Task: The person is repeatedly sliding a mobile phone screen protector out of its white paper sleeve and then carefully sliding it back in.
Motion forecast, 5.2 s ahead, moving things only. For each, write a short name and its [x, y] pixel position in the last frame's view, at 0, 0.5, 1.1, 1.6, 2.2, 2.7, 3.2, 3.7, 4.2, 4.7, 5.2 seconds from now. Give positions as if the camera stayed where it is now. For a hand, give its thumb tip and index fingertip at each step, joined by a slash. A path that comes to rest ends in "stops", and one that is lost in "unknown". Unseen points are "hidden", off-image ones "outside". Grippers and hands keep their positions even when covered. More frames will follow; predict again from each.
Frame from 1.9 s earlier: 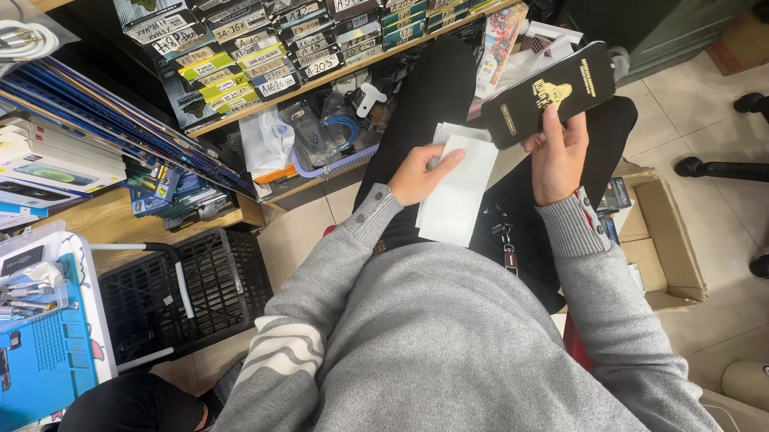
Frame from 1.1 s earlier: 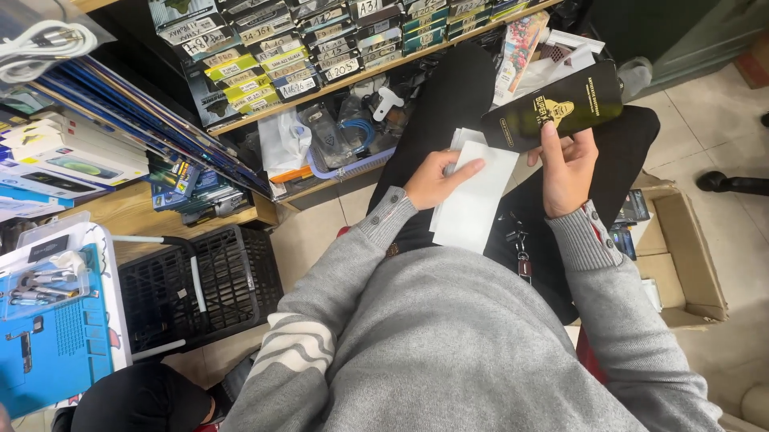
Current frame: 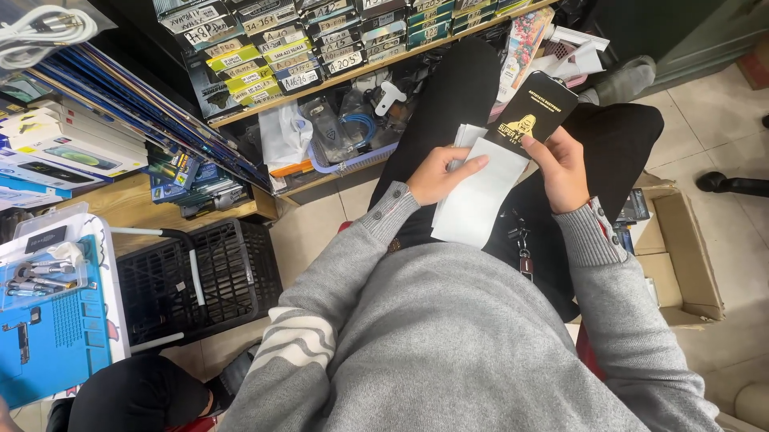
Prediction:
black screen protector with gold logo: [530, 118] [548, 113] [516, 119] hidden hidden hidden hidden hidden hidden hidden hidden
white paper sleeve: [481, 193] [484, 178] [482, 176] [498, 155] outside [653, 294] stops
stack of white paper sleeves: [460, 146] [464, 147] [461, 141] [458, 174] [478, 180] [487, 180] [478, 178] [475, 177] [484, 179] [486, 179] [483, 168]
black screen protector with gold logo: hidden hidden hidden hidden hidden hidden hidden hidden hidden [553, 123] [619, 105]
left hand: [494, 162]/[497, 171] [487, 165]/[493, 163] [492, 159]/[493, 173] [492, 160]/[497, 158] [489, 157]/[502, 161] [496, 157]/[509, 162] [482, 162]/[498, 155] [490, 159]/[494, 128] [499, 177]/[494, 142] [491, 180]/[486, 180] [489, 163]/[483, 180]
right hand: [527, 132]/[521, 122] [542, 126]/[592, 82] [516, 141]/[537, 102] [514, 143]/[528, 114] [704, 175]/[718, 164] [627, 313]/[634, 320] [685, 217]/[691, 220] [520, 128]/[523, 123] [543, 122]/[534, 126] [575, 113]/[559, 120] [649, 108]/[629, 114]

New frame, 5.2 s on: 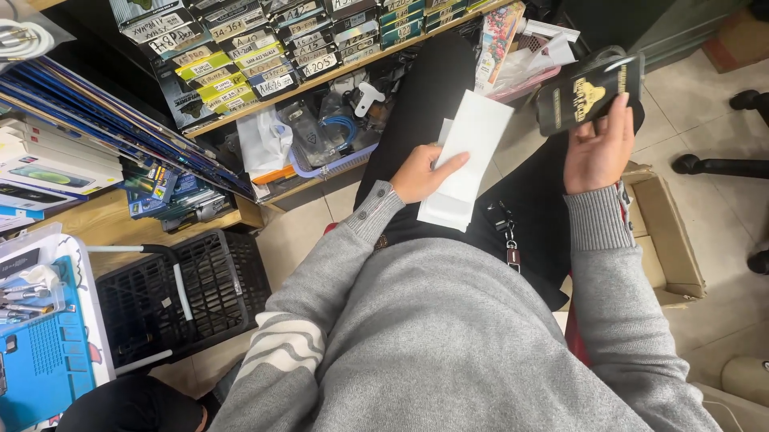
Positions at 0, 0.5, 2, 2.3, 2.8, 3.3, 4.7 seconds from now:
black screen protector with gold logo: [589, 95] [497, 124] [494, 113] [496, 120] [497, 125] [493, 116] [487, 107]
left hand: [467, 159]/[463, 175] [465, 157]/[455, 178] [461, 151]/[455, 173] [461, 155]/[454, 175] [461, 158]/[453, 178] [462, 152]/[456, 173] [459, 144]/[457, 166]
right hand: [618, 96]/[599, 103] [522, 116]/[542, 88] [479, 150]/[464, 121] [490, 146]/[467, 134] [518, 124]/[515, 87] [502, 138]/[482, 123] [508, 131]/[482, 122]

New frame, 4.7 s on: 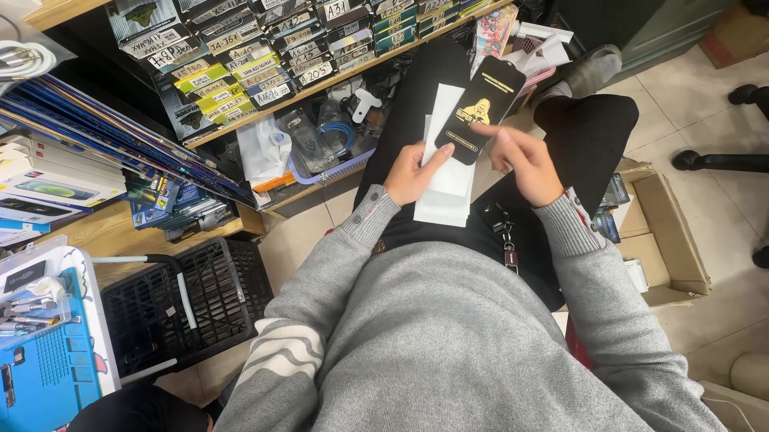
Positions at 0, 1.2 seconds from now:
black screen protector with gold logo: [481, 110] [491, 133]
left hand: [454, 148]/[453, 169] [458, 164]/[450, 183]
right hand: [501, 133]/[476, 126] [529, 114]/[530, 79]

